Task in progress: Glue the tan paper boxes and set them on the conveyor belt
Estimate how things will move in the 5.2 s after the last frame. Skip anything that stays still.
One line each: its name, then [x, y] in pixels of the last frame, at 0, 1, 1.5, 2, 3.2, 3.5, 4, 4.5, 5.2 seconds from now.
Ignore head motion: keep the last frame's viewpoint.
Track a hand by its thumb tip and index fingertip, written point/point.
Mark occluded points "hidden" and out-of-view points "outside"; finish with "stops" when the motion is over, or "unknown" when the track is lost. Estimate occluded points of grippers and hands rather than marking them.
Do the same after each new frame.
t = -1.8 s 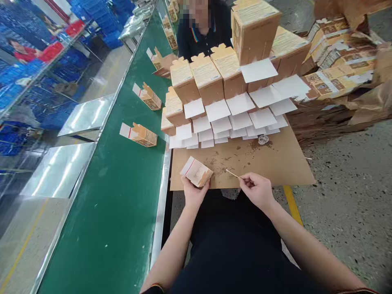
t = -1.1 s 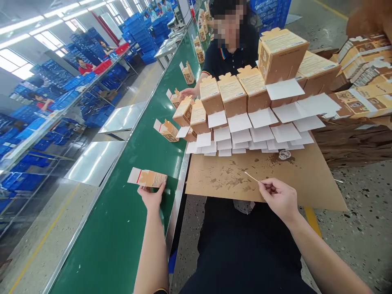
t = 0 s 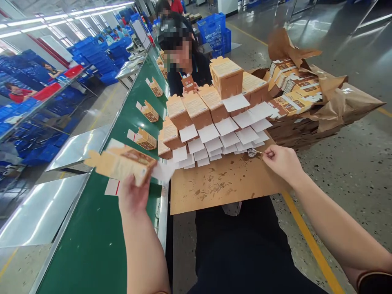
thin wooden glue stick: [260, 152] [214, 201] [230, 188] [232, 187] [243, 182] [221, 196] [218, 198] [231, 185] [236, 185]
tan paper box: [124, 164] [181, 186] [194, 192] [129, 211] [134, 162] stops
tan paper box: hidden hidden [155, 132] [155, 132] [129, 152] [181, 186] [185, 184] [196, 187] [133, 208]
left hand: [135, 169]/[132, 156] [192, 190]/[182, 184] [207, 199]/[189, 195] [152, 202]/[125, 214] [139, 157]/[140, 152] [192, 189]/[183, 183] [196, 188]/[185, 184] [210, 195]/[192, 190] [157, 203]/[135, 210]
right hand: [262, 154]/[267, 158] [219, 202]/[223, 208] [234, 192]/[236, 197] [237, 189]/[238, 194] [250, 185]/[251, 191] [229, 198]/[230, 204] [224, 198]/[227, 205] [236, 188]/[237, 193] [240, 187]/[243, 192]

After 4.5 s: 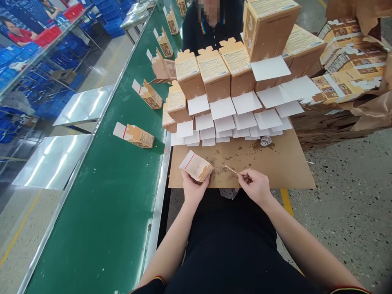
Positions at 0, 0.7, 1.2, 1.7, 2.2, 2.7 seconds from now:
thin wooden glue stick: [233, 171] [239, 172] [243, 164] [274, 147] [271, 141] [263, 154]
tan paper box: [197, 167] [131, 176] [114, 177] stops
tan paper box: hidden [158, 98] [158, 98] [158, 95] [140, 97] hidden
left hand: [209, 176]/[192, 169] [157, 174]/[135, 177] [99, 173]/[81, 173] [158, 100]/[155, 104] [139, 107]/[141, 109] unknown
right hand: [238, 175]/[238, 180] [243, 175]/[245, 180] [247, 167]/[248, 172] [274, 151]/[276, 157] [270, 143]/[276, 147] [268, 161]/[267, 164]

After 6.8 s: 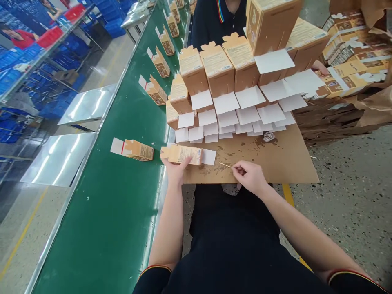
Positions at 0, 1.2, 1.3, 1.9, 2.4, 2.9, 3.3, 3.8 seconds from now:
thin wooden glue stick: [227, 166] [230, 165] [234, 166] [238, 168] [240, 160] [262, 154] [279, 141] [274, 138]
tan paper box: [183, 154] [182, 158] [186, 157] [190, 155] [128, 165] [152, 104] stops
tan paper box: [179, 94] [179, 94] [179, 94] [179, 94] [179, 94] [179, 94] [158, 96] [177, 156]
left hand: [192, 156]/[159, 146] [192, 161]/[152, 148] [193, 161]/[152, 151] [196, 163]/[181, 154] [147, 169]/[120, 171] unknown
right hand: [233, 169]/[232, 174] [234, 168]/[235, 173] [238, 169]/[239, 174] [245, 172]/[244, 177] [248, 163]/[248, 167] [269, 159]/[268, 162] [285, 147]/[285, 149] [278, 142]/[277, 144]

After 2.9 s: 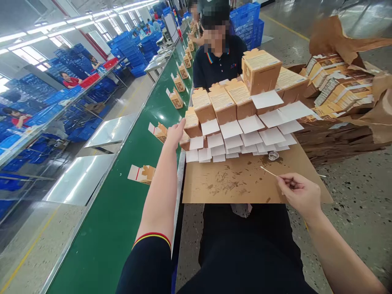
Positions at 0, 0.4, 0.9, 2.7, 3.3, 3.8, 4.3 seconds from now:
thin wooden glue stick: [269, 172] [285, 159] [280, 157] [251, 186] [273, 175] [285, 168] [279, 157]
tan paper box: [192, 122] [174, 125] [187, 175] hidden [166, 135] stops
tan paper box: [185, 140] [185, 140] [185, 140] [185, 140] [185, 140] [183, 135] [200, 173]
right hand: [277, 177]/[276, 180] [291, 166]/[291, 167] [284, 161]/[284, 163] [257, 191]/[256, 196] [277, 180]/[279, 182] [292, 175]/[292, 177] [284, 160]/[284, 163]

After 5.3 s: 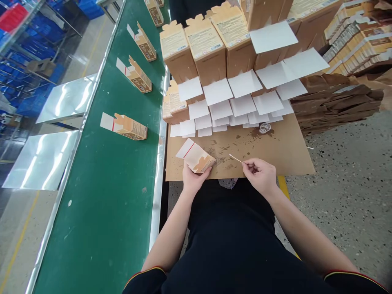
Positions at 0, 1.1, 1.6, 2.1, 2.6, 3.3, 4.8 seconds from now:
thin wooden glue stick: [237, 159] [255, 150] [272, 148] [276, 130] [270, 130] [212, 169] [232, 159]
tan paper box: [197, 158] [141, 78] stops
tan paper box: [178, 100] [178, 100] [177, 102] [175, 105] [171, 151] [179, 150] [125, 156]
left hand: [212, 167]/[197, 157] [142, 169]/[124, 175] [171, 95]/[170, 102] [180, 111]/[175, 110] [181, 157]/[175, 146] [194, 157]/[181, 149] [148, 156]/[123, 156]
right hand: [243, 164]/[243, 169] [260, 155]/[261, 157] [277, 155]/[278, 157] [282, 137]/[281, 137] [276, 134]/[275, 137] [218, 172]/[219, 178] [237, 163]/[238, 166]

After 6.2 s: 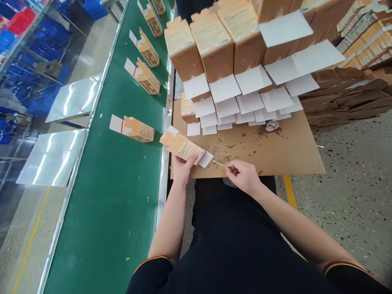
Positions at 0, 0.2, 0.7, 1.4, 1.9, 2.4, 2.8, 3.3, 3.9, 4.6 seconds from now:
thin wooden glue stick: [220, 164] [216, 166] [224, 160] [234, 168] [246, 160] [279, 128] [279, 129] [219, 167] [237, 158] [240, 158]
tan paper box: [184, 148] [185, 147] [191, 149] [190, 153] [134, 151] [135, 137] stops
tan paper box: [188, 108] [188, 108] [188, 108] [188, 108] [188, 108] [189, 110] [171, 126] [192, 144] [202, 151] [135, 155]
left hand: [197, 155]/[185, 146] [200, 155]/[185, 145] [207, 159]/[190, 150] [202, 157]/[185, 151] [153, 158]/[129, 159] [186, 107]/[183, 109] [180, 132]/[176, 128] [205, 153]/[189, 144] [214, 160]/[195, 149] [152, 154]/[127, 156]
right hand: [228, 168]/[228, 174] [222, 170]/[222, 176] [230, 165]/[230, 170] [242, 172]/[241, 178] [254, 165]/[253, 169] [280, 134]/[285, 140] [278, 130]/[284, 136] [227, 170]/[226, 176] [244, 164]/[243, 169] [248, 163]/[247, 168]

